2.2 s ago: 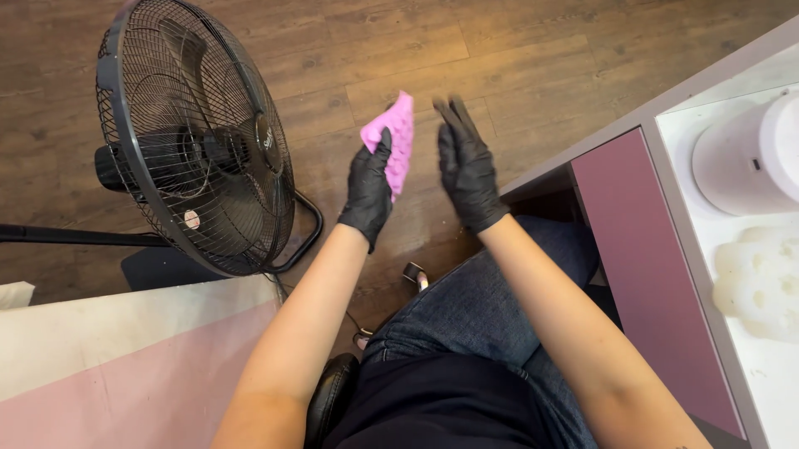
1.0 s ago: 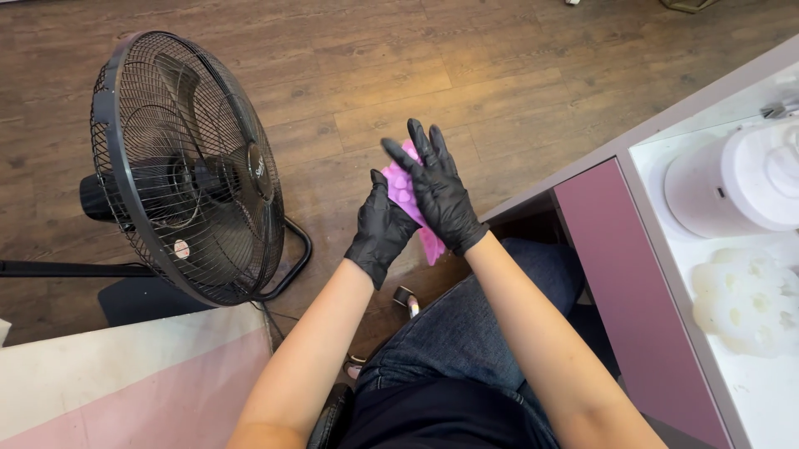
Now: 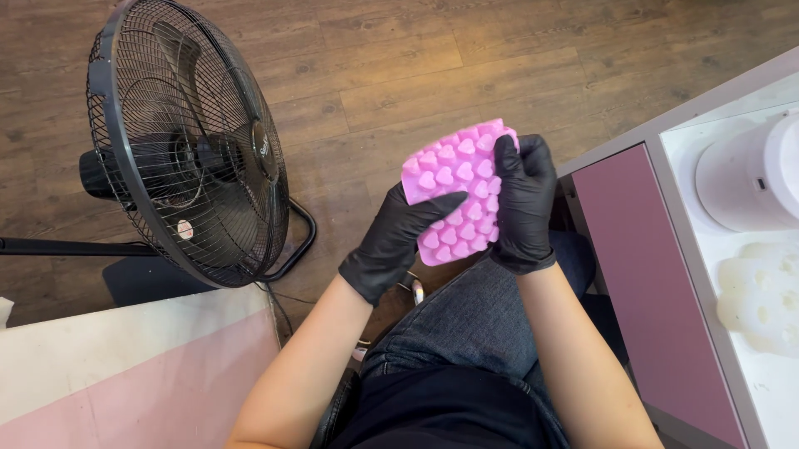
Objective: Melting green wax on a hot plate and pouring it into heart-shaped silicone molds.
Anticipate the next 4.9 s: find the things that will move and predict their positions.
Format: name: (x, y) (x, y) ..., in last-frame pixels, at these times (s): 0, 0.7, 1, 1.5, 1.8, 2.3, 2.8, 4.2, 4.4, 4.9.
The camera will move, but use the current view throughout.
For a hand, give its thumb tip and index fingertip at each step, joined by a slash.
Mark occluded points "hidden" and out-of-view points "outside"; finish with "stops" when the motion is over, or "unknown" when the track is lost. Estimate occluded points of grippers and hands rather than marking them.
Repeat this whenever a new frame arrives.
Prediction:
pink silicone heart mold: (458, 187) (468, 195) (436, 167) (444, 178) (427, 163) (413, 183) (397, 177) (391, 178) (388, 173) (405, 169)
left hand: (441, 185)/(453, 159) (453, 170)/(460, 161) (435, 162)/(434, 146) (434, 164)/(435, 156) (432, 168)/(425, 150) (396, 155)/(397, 158) (412, 163)/(419, 169) (403, 172)/(417, 184) (415, 175)/(425, 186) (418, 175)/(413, 164)
right hand: (502, 143)/(501, 158) (570, 139)/(497, 145) (446, 170)/(456, 144) (512, 133)/(455, 140) (442, 168)/(447, 145) (479, 145)/(447, 180) (425, 168)/(422, 160) (428, 172)/(412, 161) (424, 179)/(418, 169) (490, 161)/(472, 153)

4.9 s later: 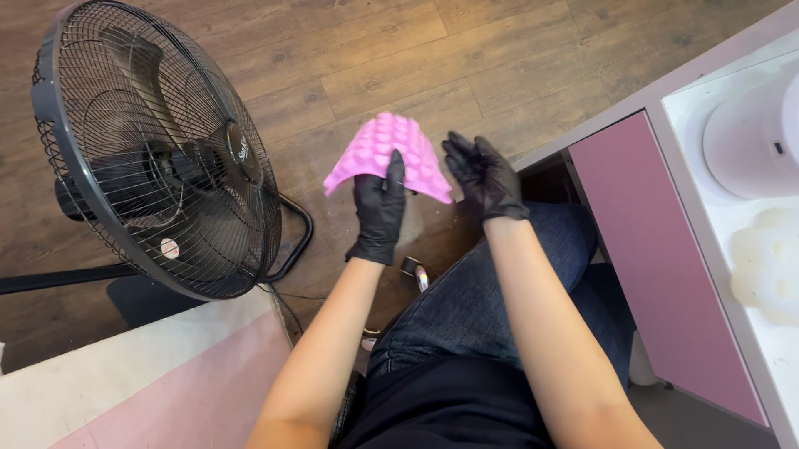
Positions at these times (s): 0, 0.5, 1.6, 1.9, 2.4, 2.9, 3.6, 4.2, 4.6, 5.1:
pink silicone heart mold: (390, 155) (419, 162) (424, 200) (433, 210) (401, 179) (413, 172) (444, 169) (470, 193) (464, 206) (466, 208)
left hand: (403, 160)/(398, 149) (447, 206)/(440, 206) (422, 190)/(431, 180) (432, 199)/(440, 190) (381, 171)/(395, 153) (387, 160)/(406, 148) (446, 189)/(440, 143) (443, 206)/(452, 172) (445, 202)/(447, 175) (449, 199)/(446, 171)
right hand: (479, 138)/(460, 132) (415, 142)/(410, 117) (399, 151)/(408, 150) (444, 120)/(426, 150) (490, 122)/(453, 117) (482, 135)/(456, 130) (475, 179)/(480, 157) (469, 198)/(472, 179) (474, 198)/(473, 163) (468, 202)/(466, 168)

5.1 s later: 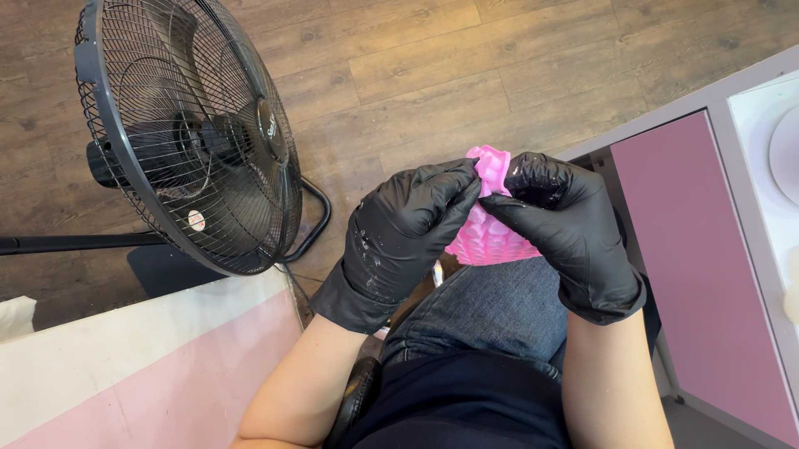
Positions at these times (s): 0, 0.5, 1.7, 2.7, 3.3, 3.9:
pink silicone heart mold: (491, 210) (465, 187) (459, 183) (506, 212) (504, 246) (481, 235)
left hand: (474, 199)/(473, 170) (406, 151)/(395, 160) (399, 164)/(405, 156) (475, 203)/(473, 188) (493, 212)/(491, 193) (472, 208)/(476, 184)
right hand: (492, 203)/(492, 167) (515, 195)/(511, 170) (529, 187)/(520, 173) (500, 209)/(529, 153) (537, 156)/(518, 164) (497, 200)/(505, 178)

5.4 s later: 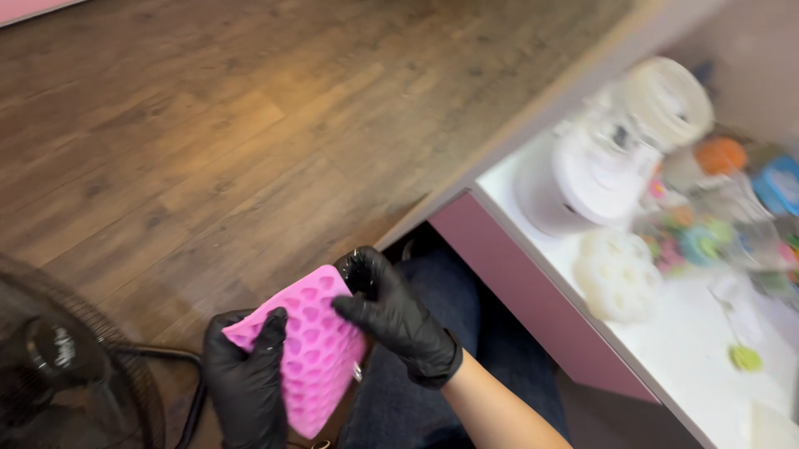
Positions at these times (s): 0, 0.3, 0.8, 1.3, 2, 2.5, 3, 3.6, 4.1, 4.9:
pink silicone heart mold: (310, 343) (297, 332) (283, 299) (321, 304) (358, 283) (366, 290) (342, 277) (344, 278) (353, 277) (320, 278)
left hand: (283, 320)/(264, 322) (267, 307)/(250, 319) (280, 320)/(257, 290) (311, 297)/(295, 284) (316, 277)/(319, 265) (304, 278)/(320, 267) (306, 275)/(318, 260) (308, 271)/(325, 258) (314, 273)/(300, 252) (269, 288)/(316, 247)
right hand: (328, 303)/(335, 279) (295, 304)/(296, 281) (299, 271)/(298, 256) (334, 287)/(333, 265) (386, 287)/(379, 270) (439, 242)/(404, 264) (387, 301)/(389, 264) (377, 312)/(385, 295) (400, 270)/(389, 233) (392, 306)/(382, 294)

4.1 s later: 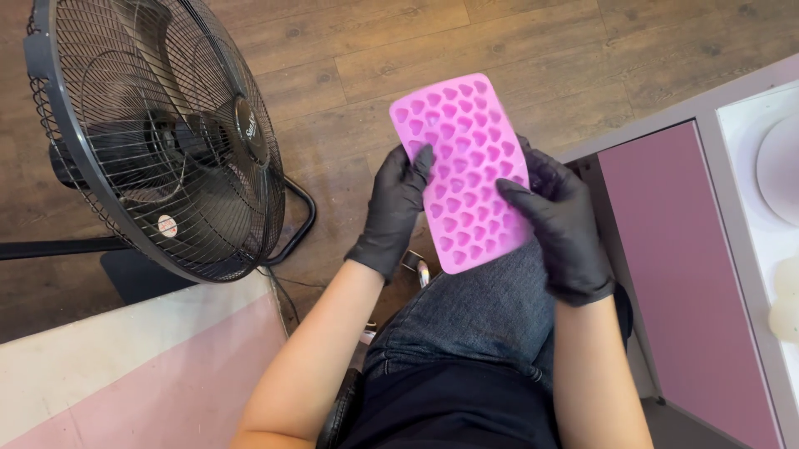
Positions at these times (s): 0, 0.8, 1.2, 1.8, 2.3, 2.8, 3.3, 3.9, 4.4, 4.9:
pink silicone heart mold: (463, 171) (435, 155) (435, 143) (436, 141) (434, 143) (427, 142) (404, 148) (418, 138) (405, 136) (388, 99)
left hand: (430, 152)/(421, 136) (391, 140)/(442, 128) (393, 136)/(449, 120) (390, 136)/(444, 119) (395, 141)/(452, 129) (392, 138)/(445, 125) (369, 141)/(413, 130) (402, 153)/(426, 122) (399, 147)/(426, 131) (391, 116)/(399, 101)
right hand: (517, 174)/(519, 137) (498, 197)/(495, 178) (460, 184)/(473, 165) (465, 183)/(475, 164) (466, 183)/(469, 170) (453, 196)/(469, 164) (424, 233)/(419, 208) (407, 171)/(399, 126) (436, 137)/(429, 104) (469, 101)/(465, 76)

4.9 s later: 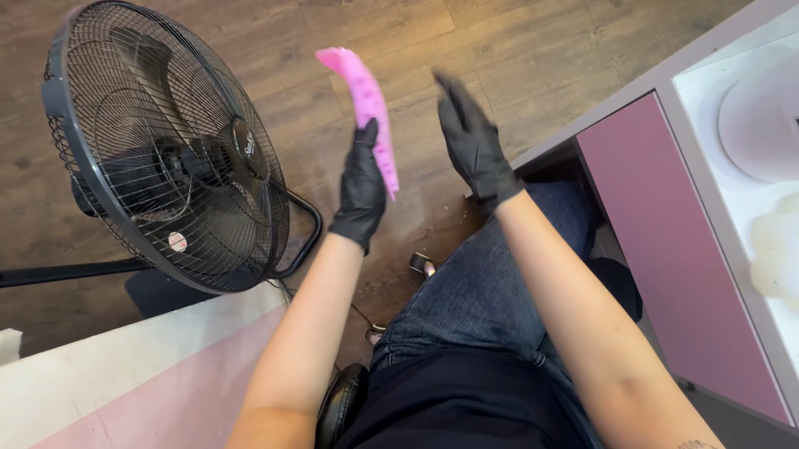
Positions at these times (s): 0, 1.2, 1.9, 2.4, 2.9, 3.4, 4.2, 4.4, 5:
pink silicone heart mold: (367, 115) (282, 65) (380, 90) (393, 95) (414, 108) (408, 124) (392, 107) (387, 117) (372, 130)
left hand: (369, 131)/(378, 115) (266, 86)/(288, 49) (312, 69)/(360, 38) (335, 76)/(376, 49) (428, 124)/(422, 99) (427, 132)/(421, 103) (408, 117)/(394, 98) (415, 121)/(396, 95) (394, 129)/(393, 107)
right hand: (441, 109)/(436, 87) (381, 185)/(381, 139) (472, 94)/(447, 92) (464, 104)/(440, 101) (469, 106)/(475, 88) (434, 136)/(448, 115) (493, 101)/(483, 118) (424, 135)/(424, 86) (388, 101)/(375, 67)

